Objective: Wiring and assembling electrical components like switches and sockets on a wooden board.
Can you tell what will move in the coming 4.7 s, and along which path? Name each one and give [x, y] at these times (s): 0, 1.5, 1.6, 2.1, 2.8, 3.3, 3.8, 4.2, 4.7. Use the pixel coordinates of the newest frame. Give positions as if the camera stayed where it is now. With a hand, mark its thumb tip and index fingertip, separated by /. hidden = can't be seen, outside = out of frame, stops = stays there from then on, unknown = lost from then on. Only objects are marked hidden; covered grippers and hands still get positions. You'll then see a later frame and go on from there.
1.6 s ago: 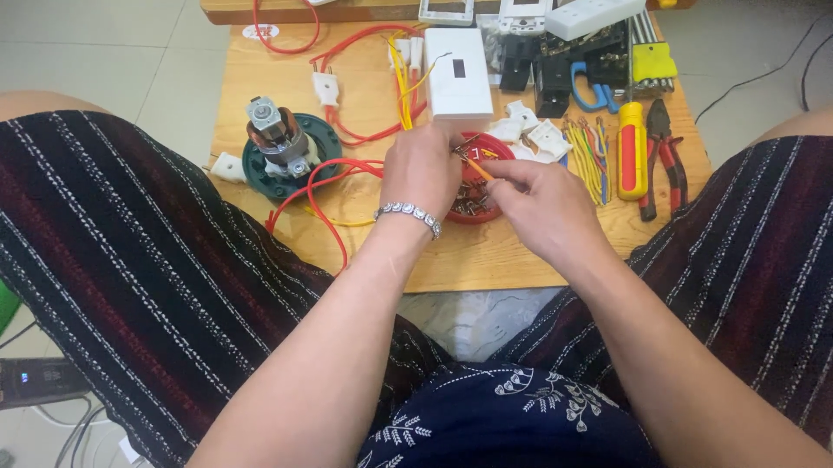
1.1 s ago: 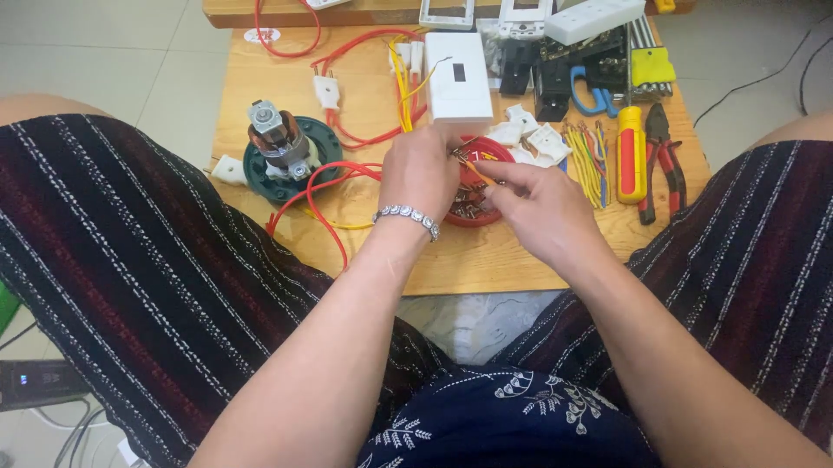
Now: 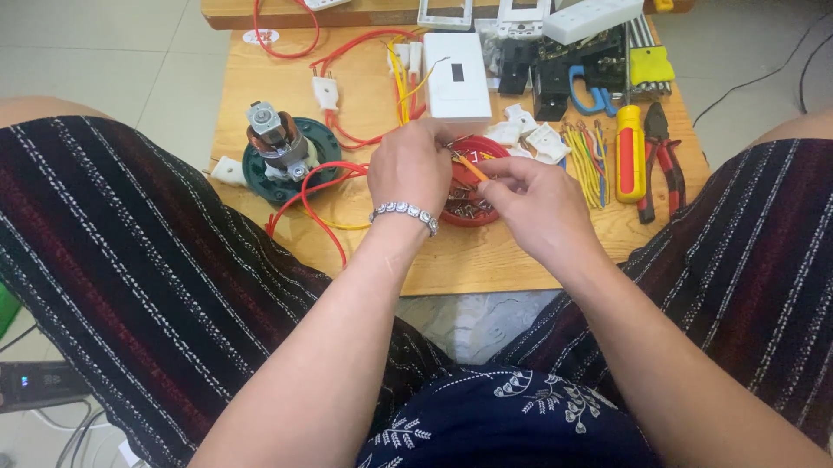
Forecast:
left hand: [437, 154]/[450, 140] [438, 155]/[446, 138] [438, 153]/[446, 136] [439, 155]/[446, 140] [441, 155]/[449, 138] [454, 143]/[455, 134] [458, 131]/[456, 129] stops
right hand: [485, 193]/[481, 172] [488, 194]/[484, 177] [493, 186]/[484, 173] [495, 193]/[483, 168] [490, 190]/[483, 176] [489, 193]/[488, 171] [493, 179]/[486, 174] [487, 194]/[494, 174] [494, 177]/[480, 178]

